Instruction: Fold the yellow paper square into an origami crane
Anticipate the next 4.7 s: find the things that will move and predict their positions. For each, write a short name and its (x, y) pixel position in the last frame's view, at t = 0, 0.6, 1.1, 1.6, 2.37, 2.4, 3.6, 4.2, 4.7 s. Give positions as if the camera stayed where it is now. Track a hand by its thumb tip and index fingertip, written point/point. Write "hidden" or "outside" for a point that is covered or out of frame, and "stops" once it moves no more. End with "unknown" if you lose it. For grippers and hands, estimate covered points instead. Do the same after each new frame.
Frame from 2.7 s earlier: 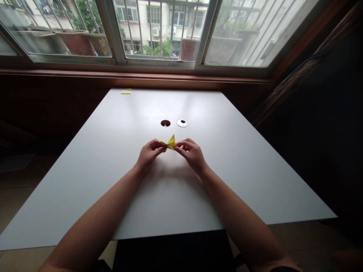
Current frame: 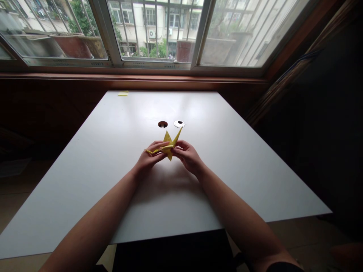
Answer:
left hand: (167, 154)/(169, 143) (167, 152)/(168, 141) (165, 150)/(165, 146) (165, 150)/(166, 147) (158, 144)/(156, 139) (158, 144)/(157, 140) (159, 143)/(158, 145) stops

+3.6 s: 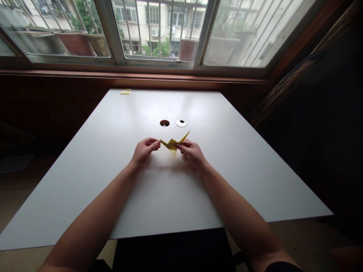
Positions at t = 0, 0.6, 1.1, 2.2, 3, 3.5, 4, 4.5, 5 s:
yellow origami crane: (172, 144) (172, 145) (172, 146) (170, 137) (163, 142) (161, 142) (162, 141) (162, 143) (160, 145)
left hand: (161, 141)/(160, 143) (162, 142)/(161, 141) (162, 142)/(160, 143) (152, 145)/(152, 140) (158, 147)/(157, 139) (156, 147)/(156, 140) (157, 146)/(155, 138) (157, 148)/(157, 135) (156, 147)/(157, 143)
right hand: (177, 145)/(175, 144) (177, 145)/(177, 142) (177, 146)/(178, 142) (174, 138)/(175, 136) (168, 143)/(169, 140) (166, 146)/(167, 139) (171, 143)/(171, 140) (170, 145)/(170, 143) (169, 146)/(168, 142)

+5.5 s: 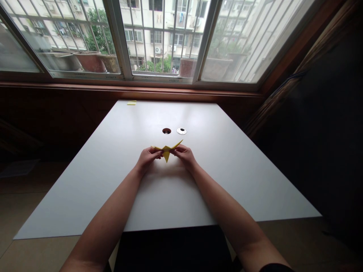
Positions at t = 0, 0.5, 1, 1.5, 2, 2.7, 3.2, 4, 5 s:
yellow origami crane: (167, 151) (173, 143) (172, 145) (172, 146) (172, 146) (173, 146) (182, 146) (217, 143) (217, 144)
left hand: (164, 152)/(163, 152) (154, 145)/(153, 145) (156, 145)/(155, 140) (159, 147)/(158, 146) stops
right hand: (171, 151)/(171, 150) (177, 145)/(176, 145) (176, 147)/(174, 147) (175, 148)/(174, 147) (176, 147)/(175, 147) (176, 147)/(175, 147) (186, 147)/(185, 146) (221, 145)/(222, 143) (229, 144)/(231, 143)

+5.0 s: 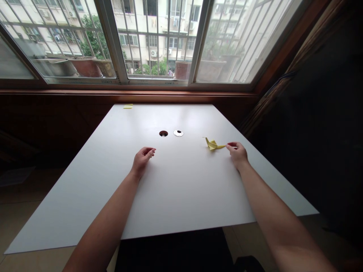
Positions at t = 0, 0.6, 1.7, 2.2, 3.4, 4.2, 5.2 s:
left hand: (154, 150)/(155, 150) (155, 150)/(156, 150) (161, 155)/(162, 149) (167, 184)/(170, 160) stops
right hand: (225, 144)/(227, 144) (213, 146)/(213, 143) (209, 153)/(205, 146) (175, 182)/(171, 160) unknown

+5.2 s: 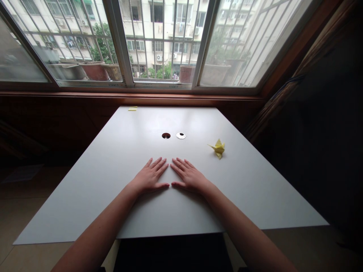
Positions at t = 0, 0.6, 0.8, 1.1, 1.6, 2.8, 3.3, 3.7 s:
yellow origami crane: (218, 149) (218, 149) (218, 149) (217, 148) (208, 150) (189, 163) stops
left hand: (168, 186)/(169, 164) (155, 168)/(161, 165) (152, 165)/(158, 163) (152, 165)/(157, 164) (156, 166)/(161, 164) (178, 173)/(178, 169) stops

